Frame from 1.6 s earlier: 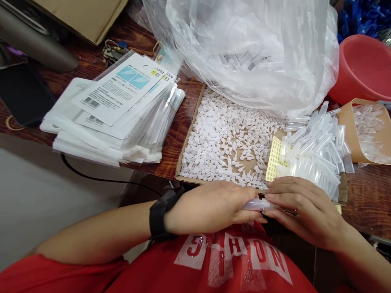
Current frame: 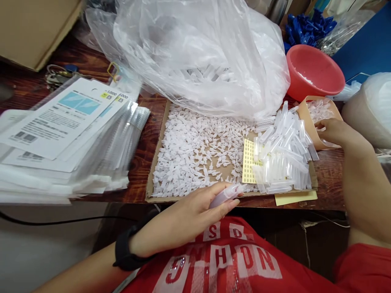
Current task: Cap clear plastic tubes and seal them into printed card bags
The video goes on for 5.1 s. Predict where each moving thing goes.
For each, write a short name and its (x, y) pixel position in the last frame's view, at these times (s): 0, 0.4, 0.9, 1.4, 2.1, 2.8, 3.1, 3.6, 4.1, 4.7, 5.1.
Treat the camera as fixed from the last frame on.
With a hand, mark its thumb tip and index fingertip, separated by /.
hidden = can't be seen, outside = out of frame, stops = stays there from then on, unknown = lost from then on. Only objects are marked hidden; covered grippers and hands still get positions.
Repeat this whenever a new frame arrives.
pair of clear plastic tubes: (225, 195) (223, 191) (230, 194) (238, 201) (224, 207) (232, 223) (237, 236) (235, 234) (230, 233) (195, 169) (199, 165)
clear pointed cap: hidden hidden hidden hidden (252, 207) (250, 213) (251, 221) (248, 222) (242, 218) hidden hidden
left hand: (240, 199)/(235, 203) (239, 195)/(234, 197) (244, 198)/(237, 202) (251, 210)/(252, 206) (239, 217)/(232, 214) (219, 212)/(239, 207) (228, 221)/(240, 213) (226, 219)/(236, 212) (222, 218)/(233, 211) (209, 160)/(213, 182) (202, 169)/(210, 165)
right hand: (311, 130)/(314, 127) (315, 122)/(316, 118) (324, 157)/(340, 148) unknown

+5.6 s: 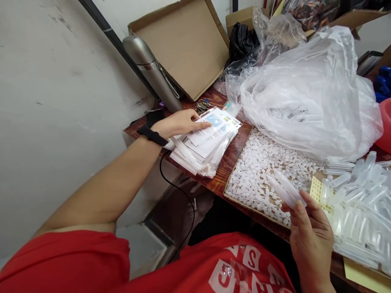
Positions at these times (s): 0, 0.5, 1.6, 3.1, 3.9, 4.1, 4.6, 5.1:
printed card bag: (208, 127) (209, 95) (277, 163) (286, 180) (287, 183) (288, 185) (289, 185) (289, 191)
white adhesive backing strip: hidden (208, 159) hidden hidden hidden hidden hidden (289, 240)
left hand: (213, 122)/(199, 122) (212, 102)/(217, 98) (276, 164)/(273, 151) (292, 185)/(286, 172) (294, 186)/(300, 181) (294, 191)/(302, 186) (291, 197)/(300, 186) (285, 201)/(288, 186)
right hand: (294, 202)/(296, 193) (302, 207)/(304, 197) (293, 209)/(315, 198) (293, 198)/(299, 191) (291, 226)/(305, 208) (290, 222)/(302, 202) (302, 226)/(307, 202) (304, 226)/(301, 211)

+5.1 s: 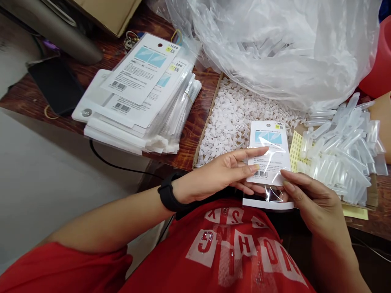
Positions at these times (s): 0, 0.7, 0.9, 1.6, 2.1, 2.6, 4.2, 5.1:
printed card bag: (269, 154) (273, 143) (277, 144) (255, 135) (263, 137) (273, 144) (259, 159) (254, 154)
white adhesive backing strip: (268, 204) hidden hidden outside hidden hidden hidden hidden
left hand: (263, 167)/(268, 149) (268, 167)/(279, 145) (269, 166)/(278, 146) (256, 154)/(252, 145) (260, 156)/(259, 145) (269, 164)/(274, 148) (254, 178)/(264, 172) (250, 187)/(267, 168)
right hand: (283, 187)/(280, 173) (261, 195)/(263, 193) (257, 195)/(259, 194) outside outside (300, 191)/(290, 186) (265, 215)/(252, 210) (255, 179)/(257, 180)

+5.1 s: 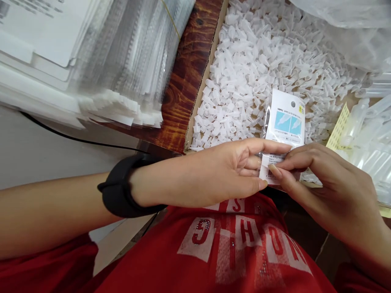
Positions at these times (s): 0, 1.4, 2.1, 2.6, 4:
printed card bag: (283, 138) (288, 136) (292, 154) (287, 239) (335, 235)
left hand: (275, 189)/(303, 162) (275, 170)/(295, 147) (279, 204)/(287, 164) unknown

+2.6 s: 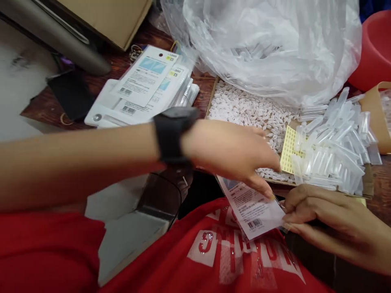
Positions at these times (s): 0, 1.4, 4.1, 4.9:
printed card bag: (250, 203) (281, 199) hidden hidden
right hand: (293, 228)/(286, 230) (308, 207)/(306, 211) unknown

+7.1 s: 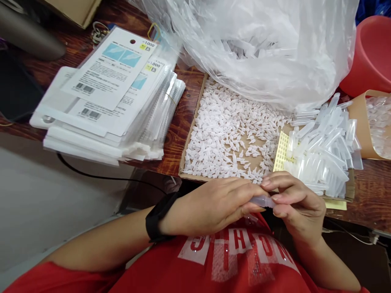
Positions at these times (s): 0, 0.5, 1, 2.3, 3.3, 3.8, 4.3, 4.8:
pair of clear plastic tubes: (261, 201) (274, 162) hidden (243, 163) (250, 170) (249, 169) (255, 188) (260, 191)
left hand: (260, 212)/(266, 204) (269, 167)/(276, 165) (286, 142)/(292, 143) (264, 174)/(257, 167) (270, 175)/(257, 182) (260, 151)/(274, 173) (268, 197)/(275, 181) (266, 200)/(275, 186)
right hand: (271, 210)/(272, 206) (273, 187)/(273, 175) (247, 171)/(236, 166) (276, 162)/(295, 149) (270, 169)/(274, 162) (293, 160)/(293, 147) (292, 192)/(294, 188) (283, 199)/(279, 191)

